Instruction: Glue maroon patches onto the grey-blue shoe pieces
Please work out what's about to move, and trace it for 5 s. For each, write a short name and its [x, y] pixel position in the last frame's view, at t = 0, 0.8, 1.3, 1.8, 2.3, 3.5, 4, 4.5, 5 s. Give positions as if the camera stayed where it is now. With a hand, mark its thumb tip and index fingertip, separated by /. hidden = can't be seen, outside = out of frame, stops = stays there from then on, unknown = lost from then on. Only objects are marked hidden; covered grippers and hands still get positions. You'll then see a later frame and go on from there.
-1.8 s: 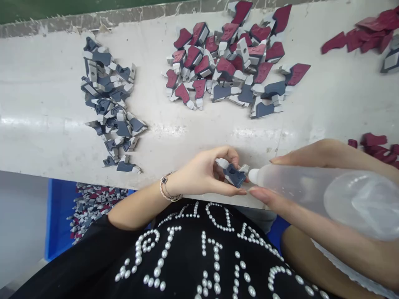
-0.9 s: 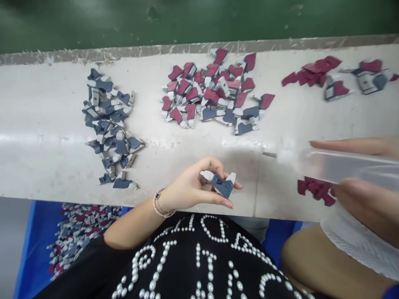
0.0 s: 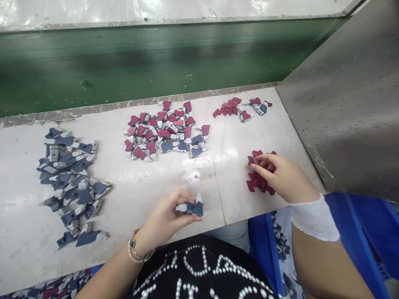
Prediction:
grey-blue shoe piece: [193, 208] [192, 205] [187, 201] [189, 201] [191, 203] [187, 213] stops
maroon patch: hidden [234, 174] [195, 210] [192, 206] [195, 206] [191, 217] [191, 220] stops
left hand: [200, 217]/[191, 205] [199, 214]/[190, 203] [195, 206]/[186, 201] [198, 212]/[189, 204] [200, 217]/[192, 206] [201, 231]/[186, 217] [199, 234]/[186, 221] stops
right hand: [252, 164]/[257, 164] [231, 173]/[237, 176] [196, 212]/[191, 214] [194, 203]/[203, 209] [194, 204]/[205, 210] [191, 208]/[194, 215] [192, 211]/[191, 219] [191, 212]/[195, 223] [189, 212]/[194, 221]

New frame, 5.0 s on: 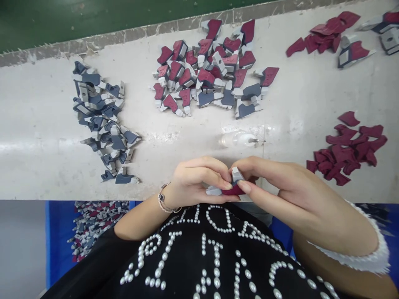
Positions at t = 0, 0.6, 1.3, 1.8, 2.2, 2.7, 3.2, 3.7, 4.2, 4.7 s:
grey-blue shoe piece: [229, 184] [230, 183] [230, 182] [235, 173] [229, 169] [231, 169] [235, 172] [234, 171] [236, 173] [245, 185]
maroon patch: [233, 190] [233, 190] [233, 190] [229, 177] [233, 174] hidden hidden hidden [241, 179] [246, 144]
left hand: [242, 206]/[228, 190] [242, 207]/[227, 190] [240, 205]/[227, 193] [236, 186]/[231, 175] [235, 183]/[229, 168] [236, 182]/[230, 163] [238, 187]/[231, 175] [238, 186]/[232, 176] [240, 189]/[237, 176] [244, 211]/[239, 181]
right hand: [236, 180]/[238, 191] [239, 183]/[233, 189] [239, 184]/[237, 193] [236, 177]/[233, 178] [245, 176]/[222, 165] [245, 177]/[221, 160] [241, 179]/[224, 164] [240, 179]/[228, 169] [242, 181]/[224, 161] [274, 198]/[245, 173]

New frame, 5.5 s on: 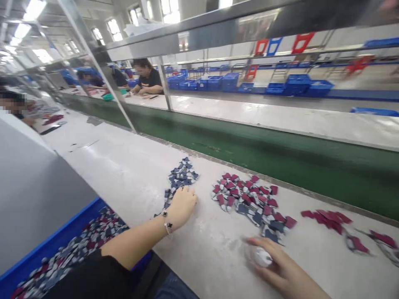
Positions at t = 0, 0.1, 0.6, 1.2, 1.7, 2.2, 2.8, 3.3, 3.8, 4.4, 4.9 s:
clear plastic glue bottle: [259, 256] [257, 252] outside [330, 290] [306, 276] [298, 293] [279, 272] [279, 271] [274, 269] [278, 285] [286, 282]
grey-blue shoe piece: hidden hidden [232, 228] [247, 237] [245, 249] [243, 249] [242, 256] stops
left hand: [193, 206]/[195, 204] [193, 204]/[195, 204] [234, 232]/[234, 225] [251, 251]/[239, 232] [250, 274]/[252, 239] [253, 272]/[244, 246] [250, 278]/[245, 253] [250, 276]/[244, 252] [248, 278]/[243, 252] [245, 276]/[242, 249] [249, 273]/[242, 249]
right hand: [255, 266]/[248, 245] [251, 257]/[245, 245] outside/[285, 278] outside/[306, 279] [293, 276]/[276, 254] [261, 267]/[272, 264] [250, 253]/[260, 260] [252, 252]/[261, 260] [250, 250]/[258, 259] [251, 262]/[256, 266] [259, 256]/[265, 272]

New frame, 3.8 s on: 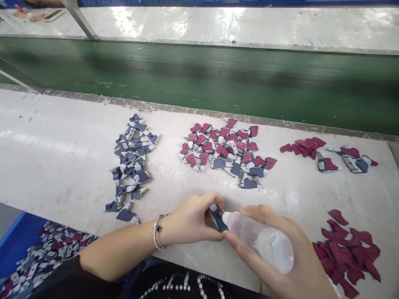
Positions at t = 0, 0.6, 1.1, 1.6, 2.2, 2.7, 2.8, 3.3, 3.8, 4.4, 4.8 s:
clear plastic glue bottle: [259, 238] [264, 256] [274, 251] [268, 251] [272, 250] [315, 243] [280, 227] [251, 213] stops
grey-blue shoe piece: [219, 218] [219, 214] [219, 216] [219, 219] [219, 221] [222, 228] [229, 235] [228, 245] [230, 246] stops
left hand: [227, 240]/[221, 213] [224, 236]/[219, 209] [228, 235]/[220, 210] [227, 240]/[220, 214] [228, 241]/[222, 216] [235, 273]/[220, 222] [236, 263]/[224, 228] [234, 264]/[225, 240] [234, 265]/[228, 242] [235, 261]/[229, 239] [237, 266]/[230, 242]
right hand: [228, 227]/[239, 233] [231, 243]/[237, 240] [241, 233]/[248, 244] [234, 236]/[240, 240] [233, 240]/[243, 234] [307, 239]/[308, 228] [265, 227]/[271, 211] [307, 249]/[306, 237] [311, 256]/[306, 247] [313, 256]/[304, 252] [309, 258]/[297, 243]

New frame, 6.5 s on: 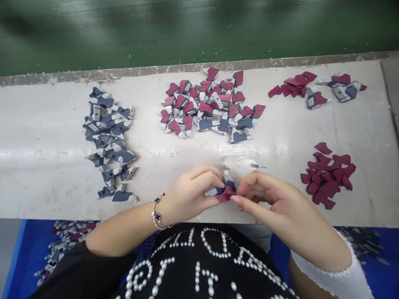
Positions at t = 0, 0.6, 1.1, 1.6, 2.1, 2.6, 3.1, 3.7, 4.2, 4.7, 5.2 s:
grey-blue shoe piece: [223, 186] [223, 184] [226, 181] [226, 182] [227, 190] [232, 192] [231, 198] [230, 197] [230, 187] [224, 192] [230, 199]
maroon patch: [226, 194] [227, 196] [229, 189] [229, 188] [231, 195] [230, 204] [233, 207] [233, 206] [231, 194] [234, 199] [238, 206]
left hand: [229, 196]/[222, 190] [230, 196]/[223, 186] [232, 197]/[226, 186] [234, 202]/[228, 186] [235, 211]/[228, 195] [231, 213]/[228, 203] [234, 221]/[228, 206] [234, 221]/[231, 207] [231, 202]/[228, 183] [236, 206]/[224, 198] [236, 216]/[214, 208]
right hand: [229, 193]/[238, 199] [230, 196]/[226, 194] [236, 188]/[239, 196] [234, 186]/[242, 195] [234, 197]/[226, 180] [233, 191]/[234, 204] [239, 201]/[230, 205] [238, 197]/[239, 211] [235, 196]/[224, 186] [240, 201]/[215, 184] [237, 205]/[222, 193]

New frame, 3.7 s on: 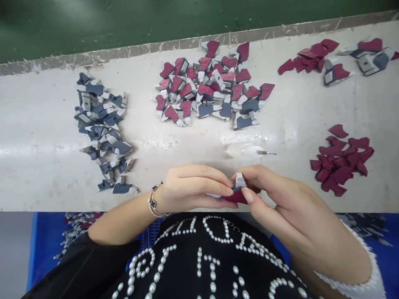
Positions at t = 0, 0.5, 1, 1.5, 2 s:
grey-blue shoe piece: [234, 188] [233, 176] [226, 183] [233, 189] [233, 192]
maroon patch: [236, 197] [234, 184] [238, 190] [242, 196] [235, 201]
left hand: [237, 212]/[234, 198] [235, 192]/[231, 172] [239, 197]/[226, 188] [239, 207]/[216, 199] [240, 213]/[216, 201]
right hand: [242, 187]/[243, 201] [239, 186]/[226, 176] [244, 191]/[217, 174] [241, 196]/[225, 183] [241, 197]/[233, 198]

